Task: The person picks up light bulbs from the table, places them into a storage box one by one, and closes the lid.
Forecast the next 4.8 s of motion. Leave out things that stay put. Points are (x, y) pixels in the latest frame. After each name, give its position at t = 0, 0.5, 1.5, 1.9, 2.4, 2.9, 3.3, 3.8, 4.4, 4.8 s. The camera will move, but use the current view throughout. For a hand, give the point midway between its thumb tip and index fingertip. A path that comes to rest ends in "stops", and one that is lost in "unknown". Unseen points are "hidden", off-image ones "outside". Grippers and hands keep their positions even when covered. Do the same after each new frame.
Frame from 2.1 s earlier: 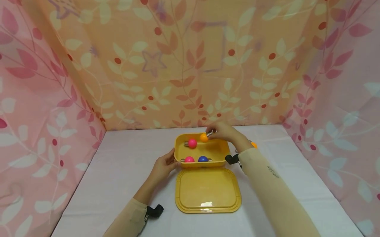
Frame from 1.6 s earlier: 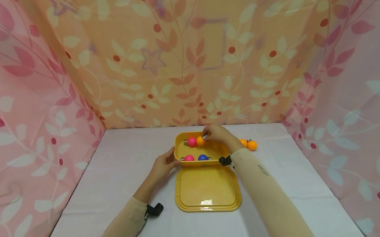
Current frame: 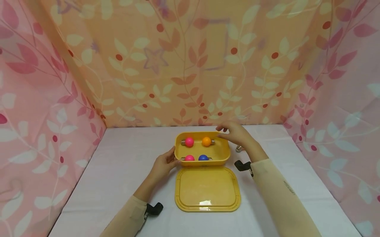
orange light bulb: (253, 146) (253, 146) (253, 146) (253, 146) (253, 146) (254, 146) (254, 145) (255, 141) (246, 136) (233, 132)
right hand: (216, 134) (228, 137) (250, 139) (254, 142) (253, 145) (255, 147) (255, 146) (256, 141) (248, 136) (234, 133)

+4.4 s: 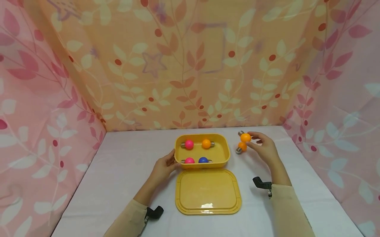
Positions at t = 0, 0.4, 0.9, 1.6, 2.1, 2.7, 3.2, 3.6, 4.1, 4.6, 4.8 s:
orange light bulb: (245, 138) (232, 134) (217, 135) (201, 142) (198, 146) (199, 152) stops
right hand: (247, 137) (233, 134) (217, 136) (201, 142) (197, 146) (198, 143) (206, 138) (218, 137) (227, 141) (234, 140) (236, 140)

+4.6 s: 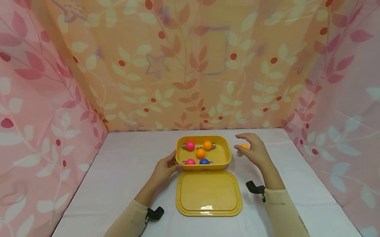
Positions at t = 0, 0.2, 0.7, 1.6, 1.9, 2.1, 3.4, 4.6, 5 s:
orange light bulb: (244, 148) (244, 148) (244, 148) (242, 147) (242, 147) (241, 147) (237, 140) (214, 141) (210, 148)
right hand: (235, 142) (238, 141) (243, 143) (242, 149) (241, 150) (241, 149) (236, 142) (214, 143) (210, 149)

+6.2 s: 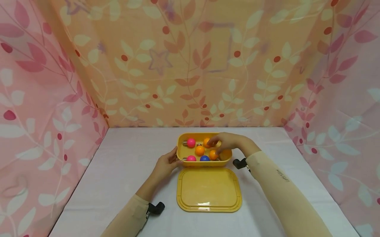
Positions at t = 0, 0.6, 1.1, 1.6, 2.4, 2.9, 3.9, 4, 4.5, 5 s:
left hand: (179, 154) (180, 155) (179, 155) (178, 157) (172, 171) (174, 178) (178, 187) stops
right hand: (211, 150) (219, 146) (227, 150) (234, 156) (241, 171) (238, 176) (238, 185) stops

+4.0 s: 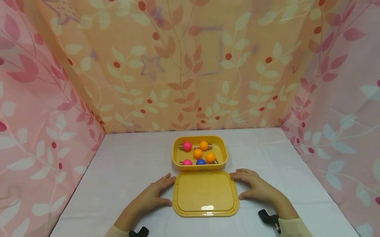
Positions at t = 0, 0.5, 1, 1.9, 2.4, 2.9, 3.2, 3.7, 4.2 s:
yellow box lid: (205, 194) (205, 194) (206, 194) (206, 188) (206, 184) (206, 183) (207, 182) (206, 177) (202, 169)
left hand: (174, 192) (174, 192) (173, 192) (172, 188) (172, 186) (172, 185) (173, 184) (171, 184) (169, 178)
right hand: (234, 188) (233, 188) (234, 188) (235, 182) (236, 178) (236, 177) (237, 175) (237, 178) (235, 178)

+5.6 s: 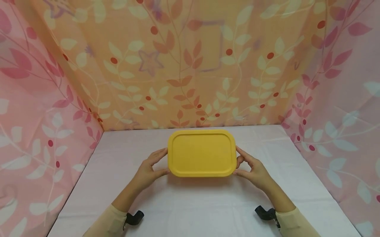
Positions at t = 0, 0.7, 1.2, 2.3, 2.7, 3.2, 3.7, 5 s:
yellow box lid: (202, 153) (201, 148) (201, 143) (200, 147) stops
left hand: (167, 161) (166, 155) (169, 148) (171, 151) (172, 151) (172, 152) (173, 153) (171, 163)
right hand: (235, 161) (234, 156) (232, 148) (227, 151) (225, 151) (225, 152) (225, 152) (228, 161)

